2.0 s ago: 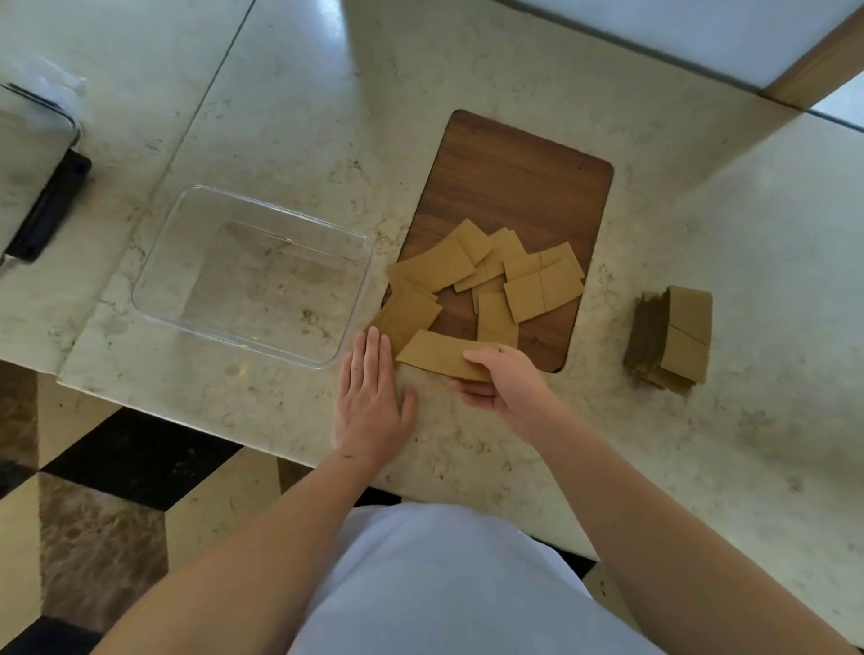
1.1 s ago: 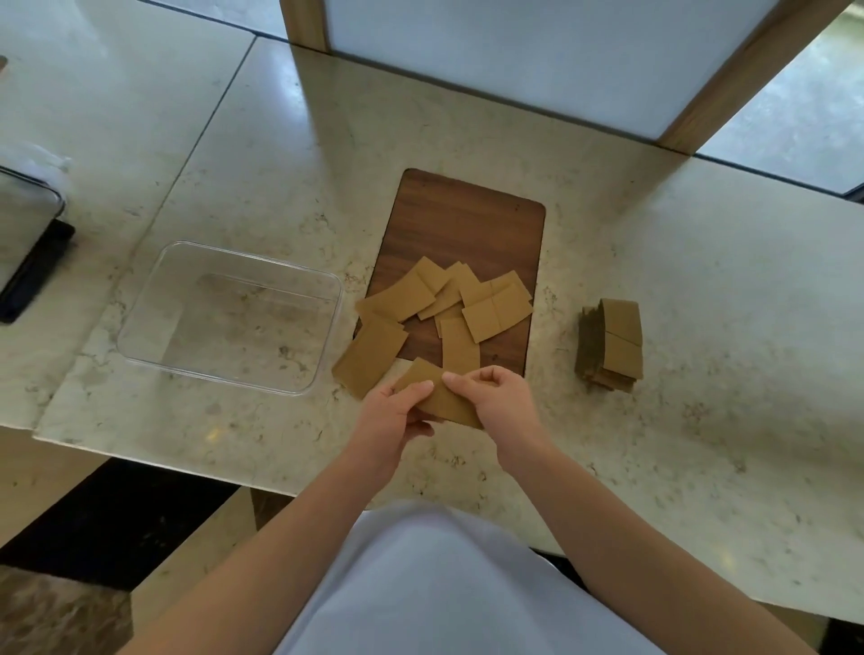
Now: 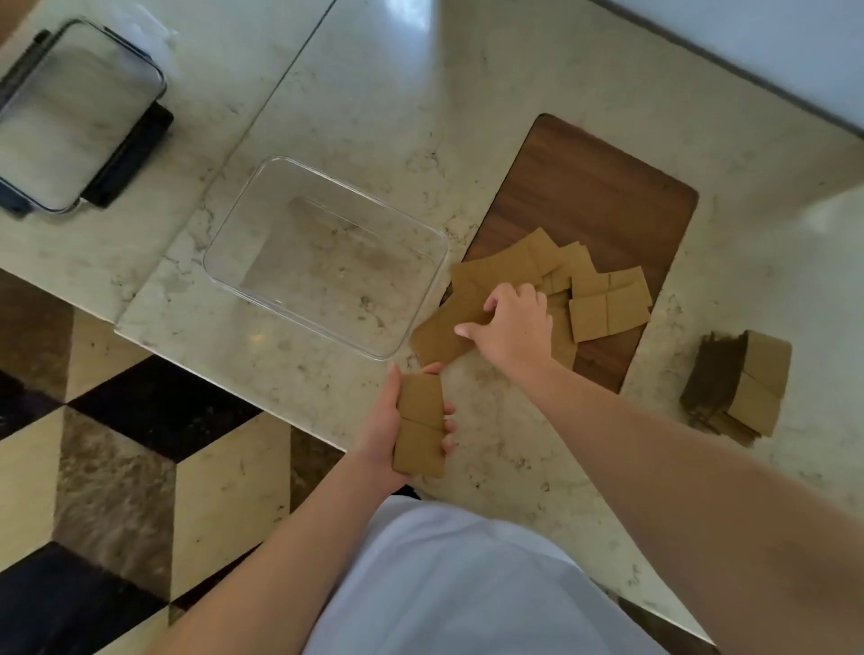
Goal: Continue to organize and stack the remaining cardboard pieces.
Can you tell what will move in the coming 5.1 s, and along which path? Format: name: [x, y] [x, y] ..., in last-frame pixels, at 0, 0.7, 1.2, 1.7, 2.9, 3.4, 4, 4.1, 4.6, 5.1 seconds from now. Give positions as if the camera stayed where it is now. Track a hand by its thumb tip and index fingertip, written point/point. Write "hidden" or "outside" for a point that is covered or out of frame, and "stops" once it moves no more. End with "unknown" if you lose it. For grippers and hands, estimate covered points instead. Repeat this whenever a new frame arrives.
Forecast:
small bunch of cardboard pieces: [420, 425] [433, 428] [448, 400] [440, 400] [496, 410] [499, 400] [527, 427] [525, 435] [488, 389] [488, 396]
brown cardboard piece: [559, 331] [492, 356] [452, 397] [443, 397] hidden hidden hidden hidden hidden hidden
brown cardboard piece: [443, 332] [443, 332] [443, 332] [446, 321] [491, 407] [493, 399] hidden hidden hidden hidden
brown cardboard piece: [609, 312] [609, 312] [609, 312] [609, 312] [609, 312] [588, 320] [541, 420] [531, 432] [490, 386] [490, 394]
brown cardboard piece: hidden [573, 332] [573, 332] [573, 332] [573, 332] [573, 332] [573, 332] [573, 332] [556, 334] [573, 357]
left hand: [402, 361]/[448, 370] [427, 362]/[474, 385] [473, 373]/[484, 349] [439, 337]/[476, 349] [521, 377]/[536, 364] [530, 368]/[534, 358] [567, 366]/[583, 404] [577, 389]/[575, 407] [487, 321]/[518, 348] [493, 332]/[521, 356]
right hand: [457, 323]/[490, 306] [510, 328]/[507, 330] [489, 320]/[493, 299] [455, 318]/[487, 286] [583, 331]/[611, 327] [583, 312]/[646, 303] [549, 382]/[542, 370] [533, 389]/[527, 370] [530, 354]/[578, 349] [588, 349]/[575, 349]

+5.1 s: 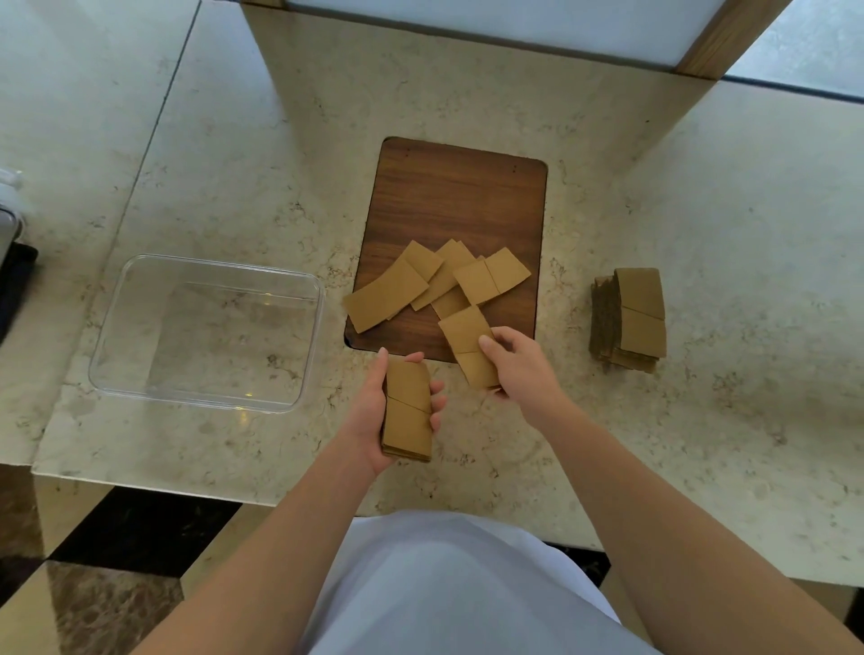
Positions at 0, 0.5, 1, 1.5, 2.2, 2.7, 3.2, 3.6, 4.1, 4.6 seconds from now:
small bunch of cardboard pieces: [408, 409] [411, 415] [421, 381] [423, 378] [404, 376] [371, 385] [373, 379] [389, 383] [392, 357] [389, 365]
brown cardboard piece: [470, 347] [465, 351] [420, 371] [424, 369] hidden hidden hidden hidden hidden hidden
brown cardboard piece: [491, 275] [491, 275] [491, 275] [476, 287] [408, 348] [369, 381] [371, 372] hidden hidden hidden
brown cardboard piece: [385, 294] [385, 294] [385, 294] [385, 294] [385, 294] [377, 296] [391, 283] [391, 354] [393, 354] [390, 363]
brown cardboard piece: [421, 258] [421, 258] [421, 258] [421, 258] [421, 258] [421, 258] [421, 258] [421, 258] [396, 280] [411, 254]
left hand: [392, 350]/[429, 362] [394, 353]/[431, 366] [436, 344]/[424, 316] [433, 327]/[440, 329] [415, 311]/[440, 323] [375, 338]/[372, 334] [329, 325]/[389, 320] [378, 309]/[429, 323] [365, 301]/[397, 308] [378, 309]/[403, 317]
right hand: [484, 335]/[473, 339] [472, 339]/[468, 356] [453, 319]/[469, 336] [464, 283]/[509, 248] [398, 303]/[403, 301] [374, 295]/[416, 259] [394, 272]/[412, 260] [376, 325]/[396, 325] [391, 277]/[426, 241] [415, 240]/[425, 223]

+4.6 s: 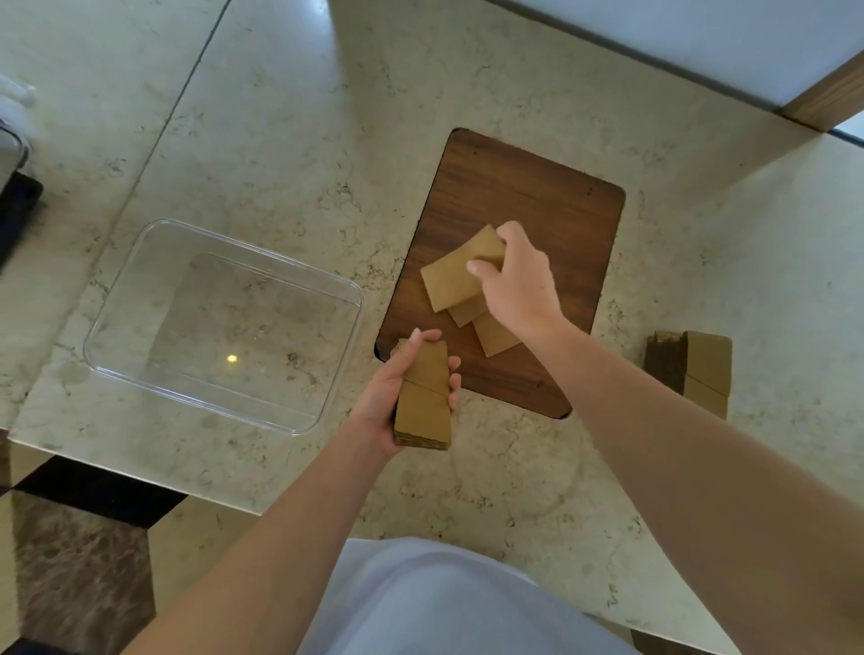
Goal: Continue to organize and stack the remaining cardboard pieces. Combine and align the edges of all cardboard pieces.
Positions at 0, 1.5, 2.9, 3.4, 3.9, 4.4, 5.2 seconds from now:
small bunch of cardboard pieces: [424, 394] [430, 393] [445, 399] [464, 429] [447, 395] [451, 417] [586, 512]
brown cardboard piece: [462, 267] [427, 386] hidden hidden hidden hidden hidden
brown cardboard piece: [467, 309] [481, 293] [448, 388] hidden hidden hidden hidden
brown cardboard piece: [495, 336] [495, 336] [542, 327] [487, 425] [461, 385] hidden hidden
brown cardboard piece: hidden [527, 297] [527, 297] [527, 297] [500, 279] [521, 356] hidden
left hand: [424, 332]/[445, 341] [451, 342]/[455, 345] [445, 336]/[472, 342] [499, 391]/[513, 397] [471, 354]/[474, 364] [447, 337]/[491, 376] [668, 458]/[657, 482]
right hand: [475, 259]/[489, 241] [483, 294]/[505, 283] [560, 329]/[555, 328] [472, 380]/[479, 358] [484, 281]/[528, 262] [527, 310]/[514, 299] [557, 569]/[604, 408]

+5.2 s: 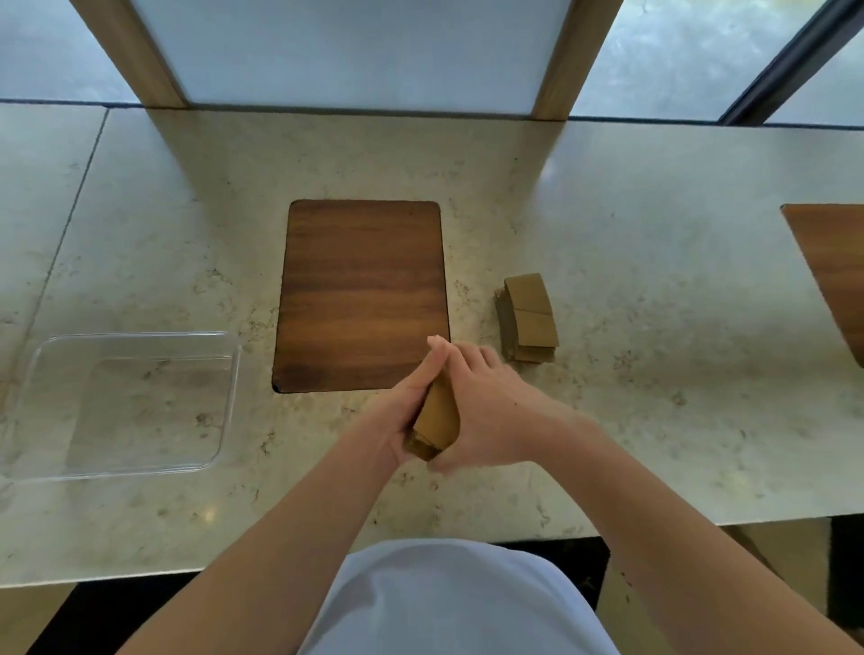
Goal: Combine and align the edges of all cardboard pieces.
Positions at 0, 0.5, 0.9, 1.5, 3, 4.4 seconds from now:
thick stack of cardboard pieces: [528, 317] [528, 317] [528, 317] [528, 287] [527, 315] [485, 351]
small bunch of cardboard pieces: [433, 417] [533, 344] [550, 307] hidden hidden hidden
left hand: [458, 347]/[489, 380] [550, 326]/[558, 318] [564, 287]/[508, 284] [537, 287]/[505, 279] [544, 303]/[550, 275] [490, 362]/[482, 319]
right hand: [424, 469]/[422, 338] [572, 320]/[568, 311] [570, 299]/[558, 303] [556, 295]/[551, 307] [559, 301]/[573, 319] [491, 379]/[526, 347]

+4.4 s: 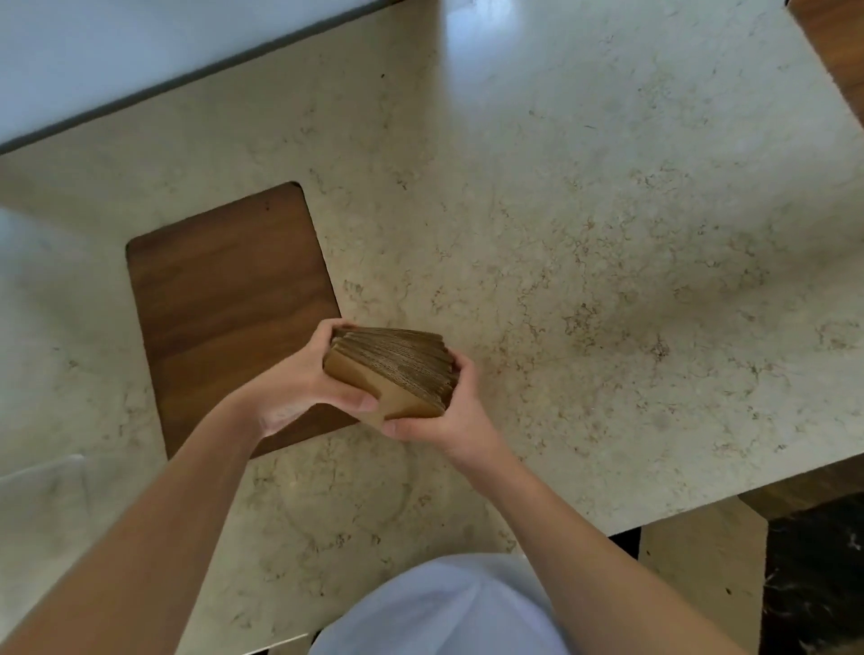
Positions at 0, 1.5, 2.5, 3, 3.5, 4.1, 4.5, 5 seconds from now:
thick stack of cardboard pieces: [390, 374] [321, 505] [320, 494] [320, 504] [319, 513] [320, 511] [311, 511] [313, 507]
left hand: [368, 418]/[370, 340] [361, 531]/[281, 458] [359, 516]/[294, 446] [352, 517]/[286, 453] [358, 518]/[283, 451] [358, 520]/[284, 449] [353, 539]/[269, 451] [350, 524]/[295, 450]
right hand: [382, 433]/[439, 352] [392, 506]/[383, 404] [380, 508]/[379, 400] [374, 514]/[373, 413] [373, 510]/[374, 409] [374, 508]/[373, 409] [371, 512]/[371, 410] [376, 536]/[360, 412]

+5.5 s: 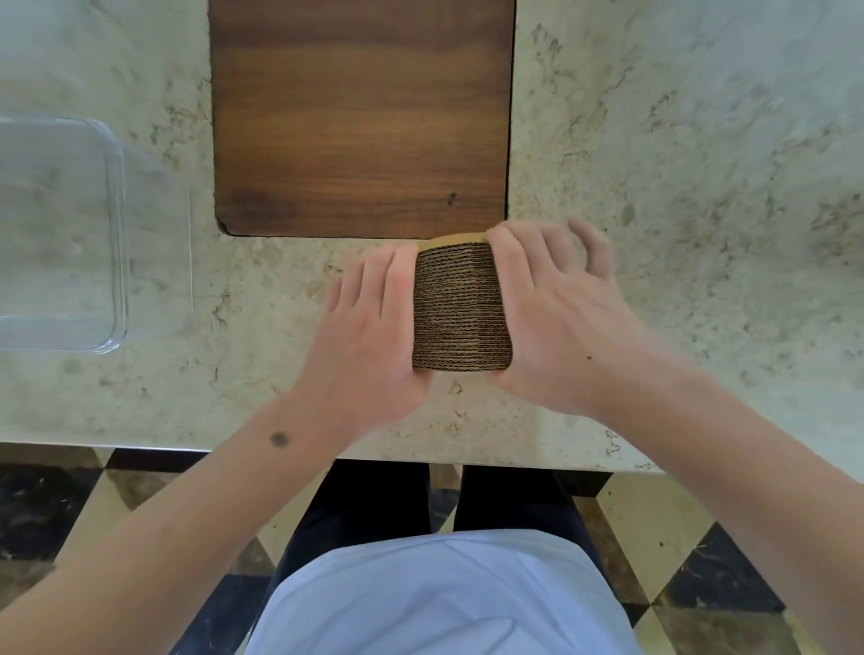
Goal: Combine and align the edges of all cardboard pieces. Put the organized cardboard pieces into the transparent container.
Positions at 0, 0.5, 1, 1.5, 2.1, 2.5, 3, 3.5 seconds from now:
thick stack of cardboard pieces: [460, 304] [425, 284] [391, 273] [171, 269] outside outside outside outside
left hand: [432, 340]/[405, 252] [448, 337]/[413, 219] [365, 365]/[381, 261] [108, 342]/[225, 254] outside/[3, 243] outside outside outside
right hand: [479, 346]/[498, 239] [448, 336]/[438, 230] [302, 300]/[389, 218] [35, 293]/[206, 239] outside/[12, 213] outside outside outside

